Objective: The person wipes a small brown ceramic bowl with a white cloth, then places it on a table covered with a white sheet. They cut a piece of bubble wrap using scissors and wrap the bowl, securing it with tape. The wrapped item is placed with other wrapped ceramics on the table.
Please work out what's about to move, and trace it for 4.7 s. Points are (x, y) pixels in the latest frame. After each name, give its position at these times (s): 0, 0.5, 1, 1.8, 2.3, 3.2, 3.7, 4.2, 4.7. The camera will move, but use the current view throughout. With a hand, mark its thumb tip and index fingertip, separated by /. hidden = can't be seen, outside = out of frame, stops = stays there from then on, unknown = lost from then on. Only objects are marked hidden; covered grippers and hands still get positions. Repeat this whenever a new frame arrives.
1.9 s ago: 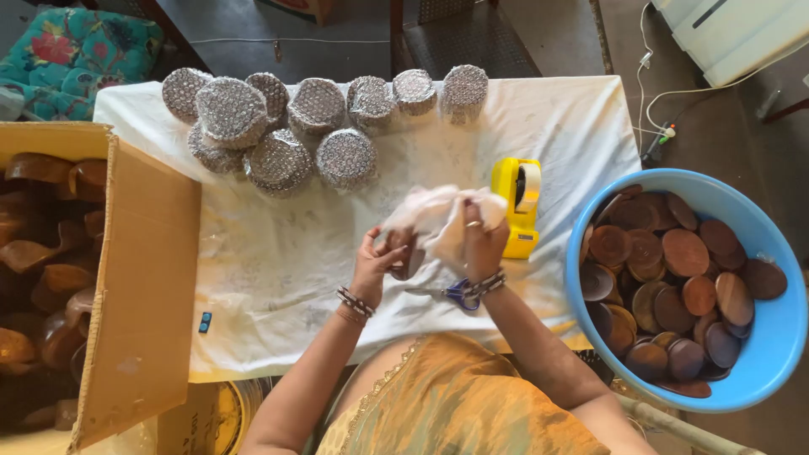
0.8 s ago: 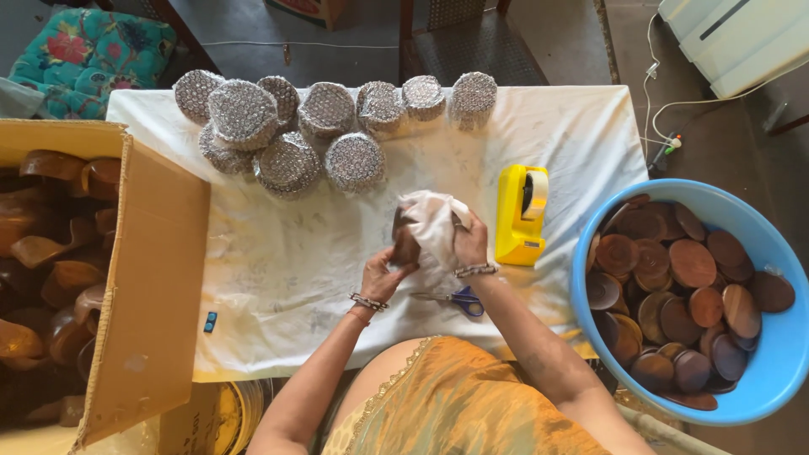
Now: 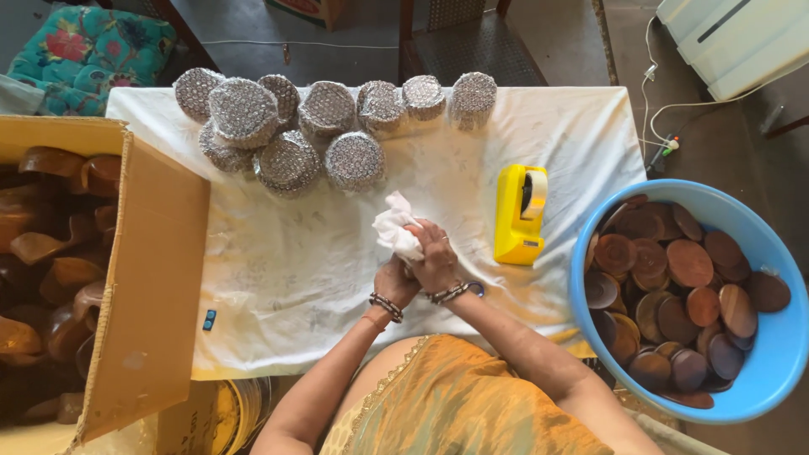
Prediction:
white wiping cloth: (398, 229) (409, 221) (391, 245) (463, 219) (451, 235) (393, 219) (428, 215) (439, 222) (416, 207)
small brown notched bowl: (407, 265) (420, 257) (428, 255) (441, 252) (442, 273) (429, 259) (423, 252) (432, 265) (425, 259)
left hand: (424, 271)/(409, 254) (417, 284)/(417, 271) (425, 281)/(425, 265) (425, 285)/(409, 234) (432, 299)/(423, 290) (426, 272)/(418, 263) (418, 284)/(408, 273) (437, 298)/(427, 277) (414, 269)/(419, 263)
right hand: (406, 247)/(411, 224) (427, 227)/(429, 214) (404, 262)/(405, 243) (479, 201)/(470, 213) (444, 241)/(441, 234) (400, 253)/(405, 226) (447, 212)/(432, 210) (465, 217)/(459, 213) (452, 228)/(447, 207)

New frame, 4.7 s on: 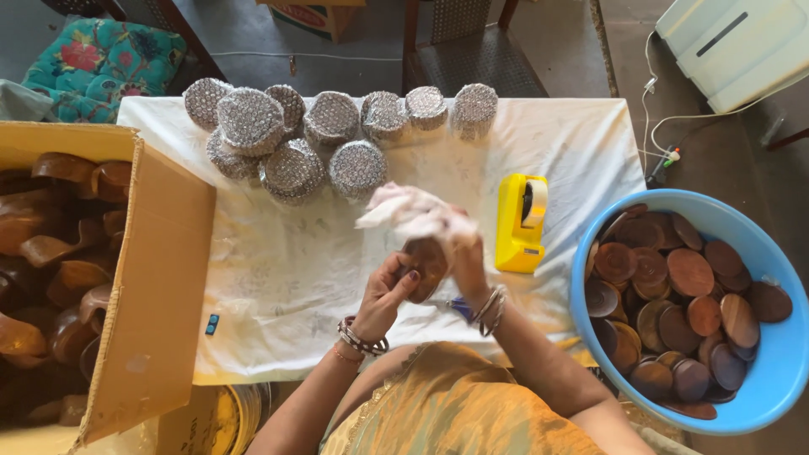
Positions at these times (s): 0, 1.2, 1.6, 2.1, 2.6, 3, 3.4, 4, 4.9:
white wiping cloth: (415, 214) (395, 271) (426, 303) (412, 271) (394, 287) (411, 274) (427, 284) (421, 265) (416, 277)
small brown notched bowl: (423, 265) (411, 256) (408, 256) (386, 245) (403, 248) (408, 258) (414, 258) (406, 257) (407, 250)
left hand: (412, 275)/(417, 269) (369, 248)/(413, 246) (392, 264)/(406, 222) (364, 247)/(393, 242) (375, 255)/(405, 244) (399, 260)/(404, 220) (404, 266)/(412, 217) (395, 258)/(412, 221) (393, 259)/(408, 218)
right hand: (450, 235)/(446, 214) (400, 284)/(392, 265) (405, 294)/(393, 284) (421, 290)/(421, 238) (406, 304)/(393, 275) (421, 280)/(413, 257) (423, 263)/(408, 256) (418, 282)/(410, 272) (420, 287)/(417, 282)

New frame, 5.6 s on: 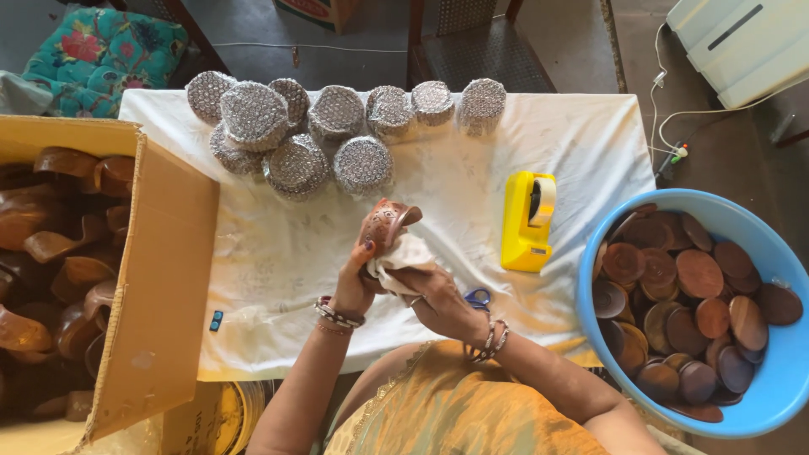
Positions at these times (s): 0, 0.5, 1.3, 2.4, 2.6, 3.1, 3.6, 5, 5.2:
white wiping cloth: (401, 263) (429, 237) (414, 253) (434, 261) (441, 259) (384, 263) (447, 246) (431, 258) (438, 240)
small brown notched bowl: (387, 235) (404, 251) (395, 243) (399, 247) (381, 242) (376, 236) (411, 274) (412, 265) (413, 260)
left hand: (368, 244)/(388, 211) (396, 261)/(395, 208) (376, 249)/(395, 236) (382, 245)/(409, 231) (352, 234)/(386, 221) (347, 230)/(391, 221) (367, 239)/(388, 240) (411, 257)/(410, 231) (433, 271)/(380, 225)
right hand: (405, 291)/(386, 270) (402, 271)/(409, 241) (411, 260)/(403, 240) (417, 285)/(403, 270) (417, 284)/(405, 265) (384, 308)/(390, 266) (464, 242)/(445, 228) (431, 252)/(424, 261) (448, 234)/(420, 234)

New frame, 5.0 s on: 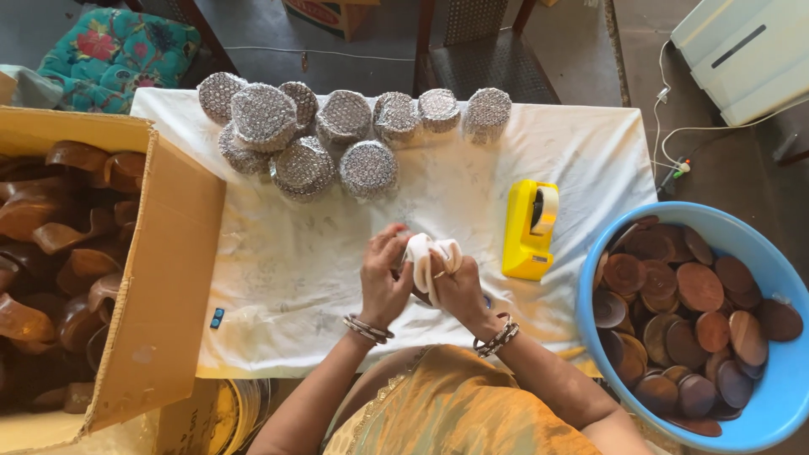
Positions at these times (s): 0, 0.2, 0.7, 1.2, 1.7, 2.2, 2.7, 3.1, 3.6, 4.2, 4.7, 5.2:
white wiping cloth: (431, 262) (438, 243) (405, 270) (435, 263) (484, 270) (486, 269) (482, 269) (480, 272) (486, 271) (484, 272) (481, 270) (466, 278)
small brown notched bowl: (412, 268) (413, 262) (400, 245) (391, 265) (413, 245) stops
left hand: (411, 260)/(411, 234) (432, 273)/(382, 226) (376, 244)/(406, 233) (364, 245)/(399, 242) (382, 263)/(375, 249) (369, 281)/(359, 256) (371, 307)/(363, 277) (318, 325)/(321, 307) (242, 260)/(241, 231) (278, 342)/(282, 339) (315, 330)/(312, 285) (323, 367)/(335, 328)
right hand: (430, 256)/(423, 264) (448, 238)/(421, 237) (402, 290)/(401, 272) (435, 271)/(441, 268) (482, 275)/(494, 283) (480, 275)/(491, 278) (476, 275)/(491, 276) (476, 274)/(493, 279) (479, 278)/(497, 279) (479, 279)/(496, 277) (472, 275)/(491, 278) (458, 300)/(479, 287)

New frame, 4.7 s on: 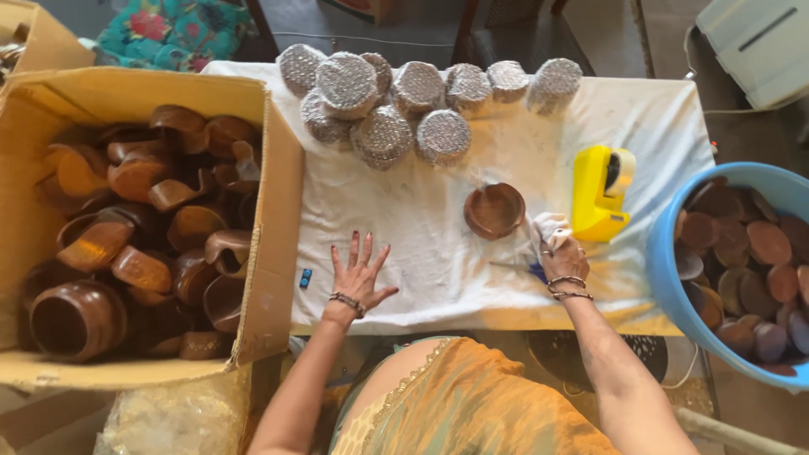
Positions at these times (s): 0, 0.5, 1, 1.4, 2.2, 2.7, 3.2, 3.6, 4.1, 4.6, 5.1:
white wiping cloth: (550, 233) (539, 240) (546, 214) (573, 229) stops
brown wooden disc: outside outside outside outside outside (767, 227) (551, 218) (478, 204) (478, 204) (478, 204) hidden
reddish-brown wooden disc: (769, 243) (769, 243) (769, 243) (769, 243) (769, 243) (769, 243) (769, 243) (769, 243) (769, 243) (745, 201) (494, 207)
left hand: (396, 296)/(389, 253) (403, 331)/(412, 294) (413, 263)/(408, 229) (401, 246)/(393, 236) (411, 252)/(398, 231) (413, 246)/(402, 226) (418, 246)/(406, 226) (415, 246)/(404, 225) (413, 246)/(402, 226) (413, 242)/(401, 222) (470, 239)/(441, 193)
right hand: (541, 239)/(557, 241) (529, 263)/(549, 249) (543, 242)/(570, 215) (522, 275)/(528, 265) (743, 247)/(781, 248) (731, 245)/(754, 246) (551, 218)/(555, 214) (537, 224)/(534, 224) (735, 198)/(761, 190) (743, 205)/(741, 211) (532, 201)/(525, 202)

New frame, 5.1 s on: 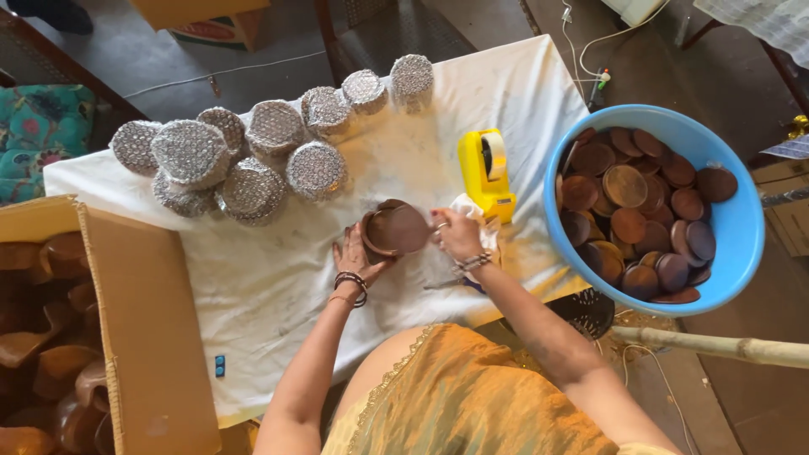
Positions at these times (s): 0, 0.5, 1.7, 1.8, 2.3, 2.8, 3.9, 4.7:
tan wooden disc: (624, 186) (624, 186) (624, 186) (624, 186) (648, 184) (628, 182) (405, 222) (405, 222)
left hand: (395, 261)/(354, 221) (389, 269)/(365, 219) (393, 264)/(363, 226) (395, 263)/(366, 224) stops
right hand: (439, 212)/(435, 212) (526, 211)/(527, 209) (649, 176)/(647, 181) (655, 177)/(657, 176) (646, 186)/(678, 179) (624, 195)/(658, 178) (494, 224)/(494, 221) (613, 240)/(627, 203)

